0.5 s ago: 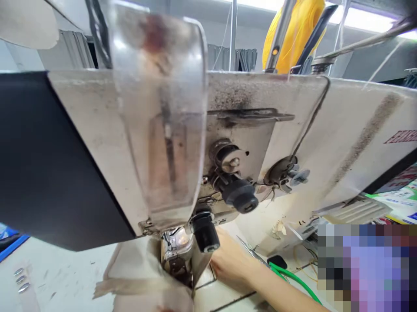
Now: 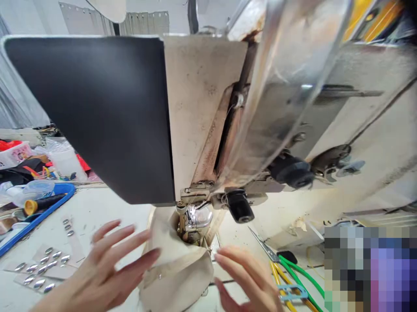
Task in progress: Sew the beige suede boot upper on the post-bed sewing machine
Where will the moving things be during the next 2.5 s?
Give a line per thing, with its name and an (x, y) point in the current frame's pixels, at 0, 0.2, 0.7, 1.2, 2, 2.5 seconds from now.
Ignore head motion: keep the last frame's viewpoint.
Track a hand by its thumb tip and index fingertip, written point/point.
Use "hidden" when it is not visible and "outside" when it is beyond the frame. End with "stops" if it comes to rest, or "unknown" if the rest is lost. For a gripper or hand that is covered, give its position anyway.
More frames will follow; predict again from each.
beige suede boot upper: (177, 270) (169, 283) (184, 273) (187, 259) (199, 276) (197, 275)
left hand: (130, 260)/(152, 257) (175, 248)/(172, 257) (191, 251)/(192, 248) (186, 246)/(185, 247) (180, 254)/(198, 263) (182, 257)/(196, 262)
right hand: (224, 271)/(215, 257) (196, 269)/(192, 267) (199, 263)/(194, 255) (200, 254)/(195, 247) (203, 262)/(202, 255) (202, 260)/(205, 254)

